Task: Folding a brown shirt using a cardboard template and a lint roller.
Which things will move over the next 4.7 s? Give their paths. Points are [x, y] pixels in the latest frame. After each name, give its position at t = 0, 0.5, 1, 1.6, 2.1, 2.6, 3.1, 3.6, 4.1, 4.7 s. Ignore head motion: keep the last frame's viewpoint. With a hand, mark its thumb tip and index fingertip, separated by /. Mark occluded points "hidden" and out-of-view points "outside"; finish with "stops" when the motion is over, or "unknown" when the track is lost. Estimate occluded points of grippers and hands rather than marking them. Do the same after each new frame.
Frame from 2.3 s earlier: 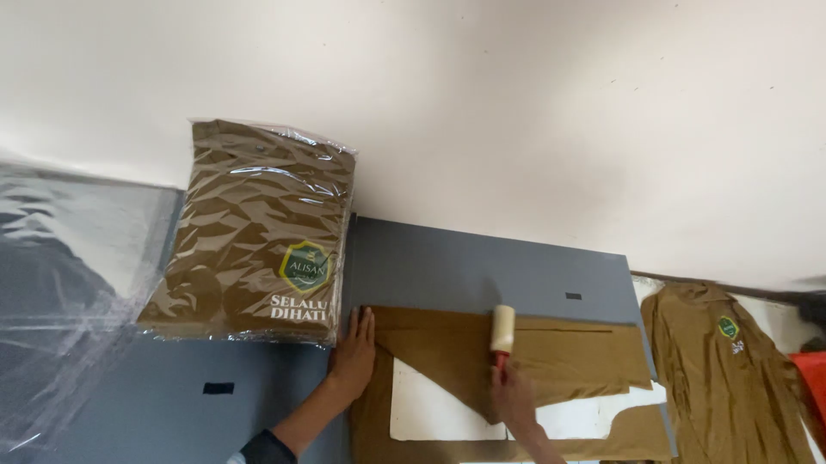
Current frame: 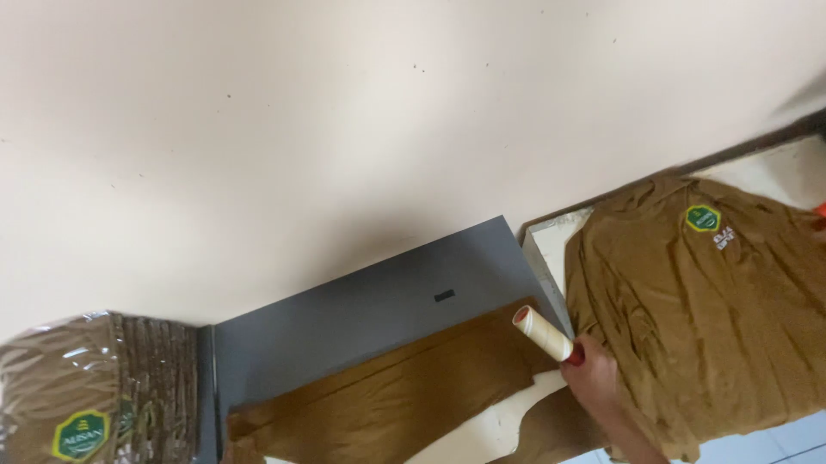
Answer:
lint roller with red handle: [547, 336] [496, 288] [489, 283] [520, 289] [562, 295] [606, 301] [563, 290] [582, 299] [556, 296] [526, 295]
brown long-sleeved shirt: [413, 406] [454, 365] [394, 357] [380, 349] [383, 352] [386, 355] [380, 346] [384, 355] [394, 386] [391, 387]
white cardboard template: [471, 438] [553, 384] [483, 384] [389, 384] [405, 374] [405, 374] [523, 298] [537, 300] [547, 324] hidden
right hand: [565, 356]/[574, 341] [507, 314]/[507, 293] [505, 294]/[510, 281] [513, 286]/[521, 279] unknown

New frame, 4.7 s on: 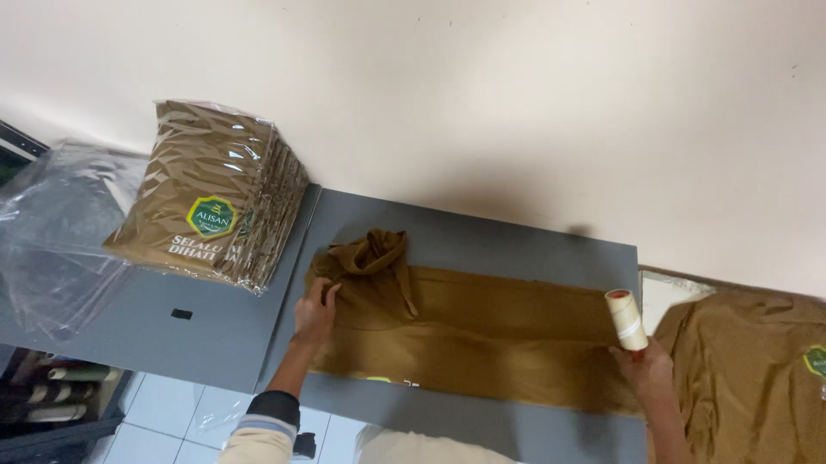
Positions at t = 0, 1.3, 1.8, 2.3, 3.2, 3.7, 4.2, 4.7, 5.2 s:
lint roller with red handle: [629, 326] [712, 441] [549, 318] [536, 345] [674, 422] [640, 413] [681, 388] [693, 386] [632, 424]
brown long-sleeved shirt: [471, 335] [453, 329] [456, 334] [445, 323] [445, 323] [445, 323] [450, 317] [458, 325] [450, 325]
left hand: [338, 288]/[328, 282] [329, 344]/[315, 316] [349, 311]/[336, 304] [364, 337]/[348, 307] [339, 339]/[313, 311] [407, 355]/[404, 321] [412, 360]/[388, 318] [413, 364]/[389, 321] [366, 348]/[330, 316]
right hand: [612, 345]/[628, 340] [665, 453]/outside [558, 355]/[569, 329] [531, 365]/[550, 355] [651, 442]/[662, 454] [595, 421]/[613, 437] [620, 397]/[637, 406] [641, 404]/[656, 413] [621, 461]/[629, 457]

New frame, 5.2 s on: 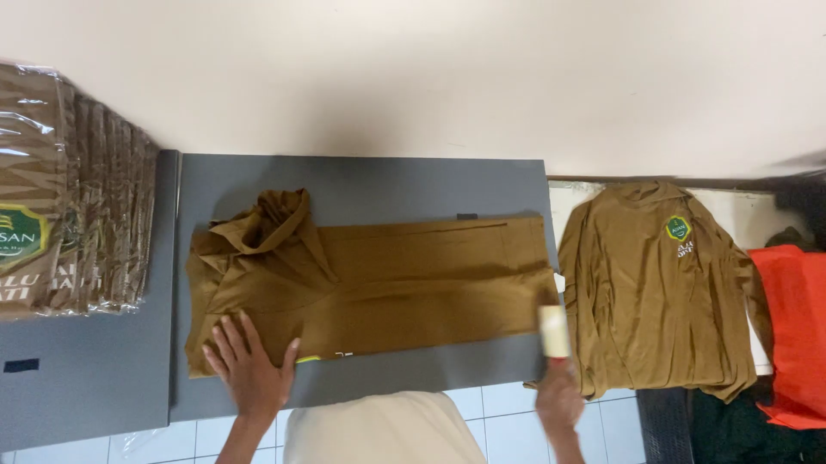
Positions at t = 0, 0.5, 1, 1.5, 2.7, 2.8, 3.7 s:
lint roller with red handle: [555, 338] [534, 316] [440, 340] [425, 364] [513, 286] [457, 331] [578, 328]
left hand: [294, 341]/[238, 316] [269, 356]/[218, 327] [374, 353]/[377, 310] [350, 355]/[325, 308] [289, 355]/[260, 317] [301, 354]/[276, 318] [199, 399]/[181, 362]
right hand: [549, 371]/[555, 366] [534, 342]/[539, 340] [462, 368]/[460, 350] [452, 388]/[450, 367] [515, 315]/[523, 298] [477, 355]/[476, 342] [565, 354]/[571, 355]

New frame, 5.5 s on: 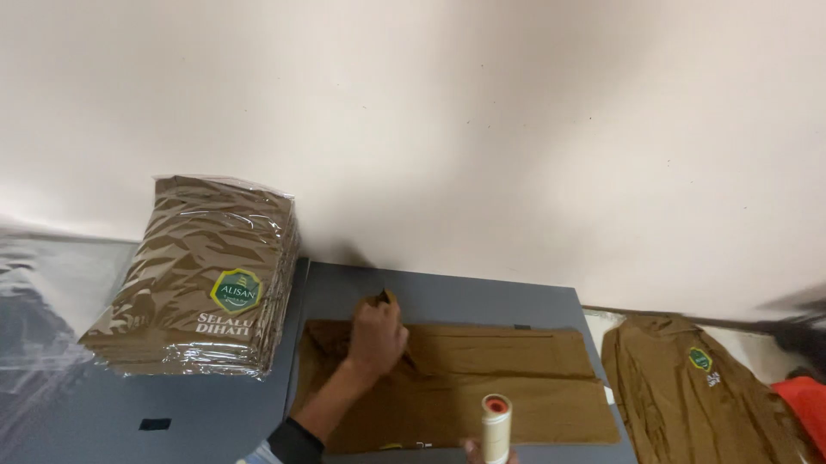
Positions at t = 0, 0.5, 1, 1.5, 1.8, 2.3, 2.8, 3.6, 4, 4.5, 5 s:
lint roller with red handle: [497, 432] [519, 421] [605, 362] [692, 350] [620, 400] [583, 358] [658, 331] [638, 377] [620, 384] [590, 345] [542, 381]
brown long-sleeved shirt: [454, 384] [461, 379] [465, 378] [480, 371] [465, 377] [469, 371] [474, 365] [460, 368] [485, 369] [463, 377] [458, 365]
left hand: [400, 328]/[394, 321] [393, 415]/[369, 424] [349, 423]/[335, 388] [353, 405]/[329, 376] [349, 380]/[342, 386] [332, 381]/[337, 382] [335, 386]/[335, 381] [331, 397]/[324, 395] [355, 398]/[345, 392] [407, 410]/[413, 375] [357, 403]/[325, 369]
right hand: [468, 443]/[475, 435] [500, 444]/[503, 444] [582, 390]/[583, 391] [630, 356]/[626, 342] [591, 379]/[573, 372] [549, 374]/[559, 378] [604, 342]/[620, 353] [595, 380]/[608, 390] [598, 391]/[615, 394] [571, 366]/[578, 365] [548, 387]/[555, 376]

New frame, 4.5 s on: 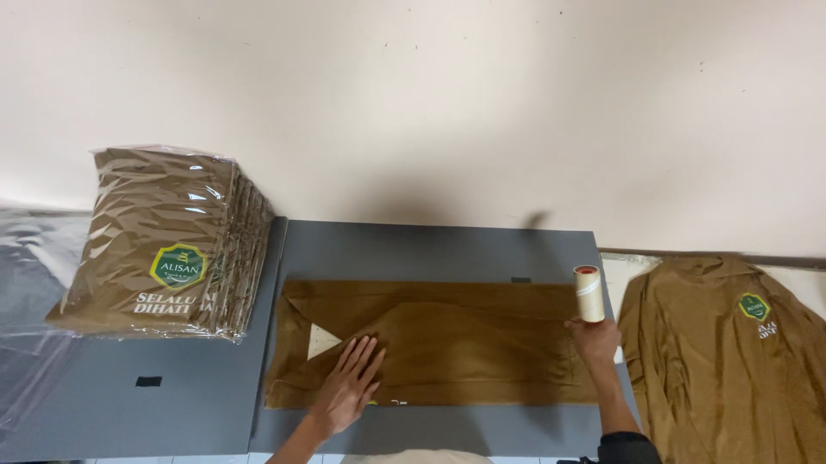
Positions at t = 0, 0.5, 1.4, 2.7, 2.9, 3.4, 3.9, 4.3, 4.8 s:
lint roller with red handle: [590, 299] [529, 341] [406, 344] [437, 385] [441, 390] [582, 364] [551, 381] [533, 372] [534, 354]
brown long-sleeved shirt: [439, 343] [422, 335] stops
left hand: [373, 380]/[377, 345] [321, 376]/[286, 345] [307, 354]/[306, 348] [385, 373]/[394, 326] [378, 388]/[388, 337] [351, 411]/[351, 355] [334, 420]/[332, 365] [336, 406]/[310, 363] [309, 410]/[275, 375]
right hand: [568, 322]/[577, 321] [534, 347]/[543, 336] [407, 370]/[418, 365] unknown

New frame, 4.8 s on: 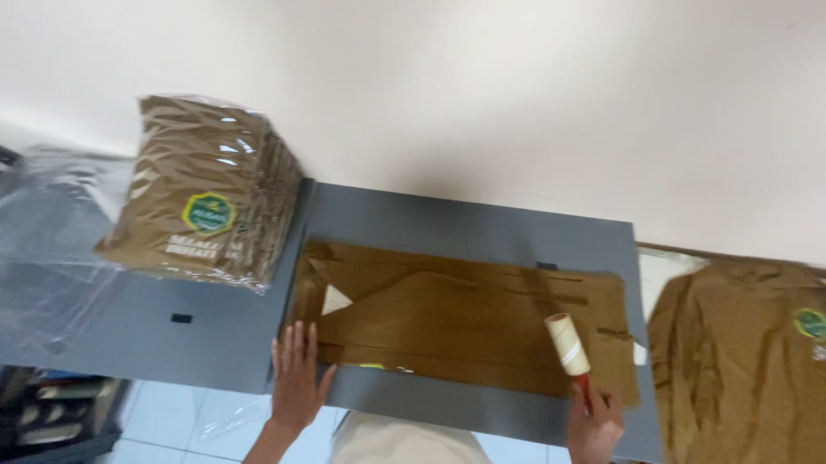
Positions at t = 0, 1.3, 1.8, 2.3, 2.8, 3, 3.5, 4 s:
lint roller with red handle: [569, 351] [431, 294] [429, 319] [570, 324] [622, 356] [481, 365] [518, 361] [512, 335]
left hand: [333, 366]/[305, 328] [336, 350]/[338, 324] [356, 348]/[362, 318] [383, 331]/[384, 311] [441, 331]/[441, 289] [448, 327]/[451, 287] [454, 324]/[460, 287] [456, 324]/[459, 286]
right hand: [574, 391]/[586, 381] [438, 322]/[443, 310] [475, 317]/[482, 306] [561, 361]/[572, 356] [597, 387]/[606, 386] [516, 392]/[525, 393] [541, 400]/[548, 389] [538, 372]/[545, 363]

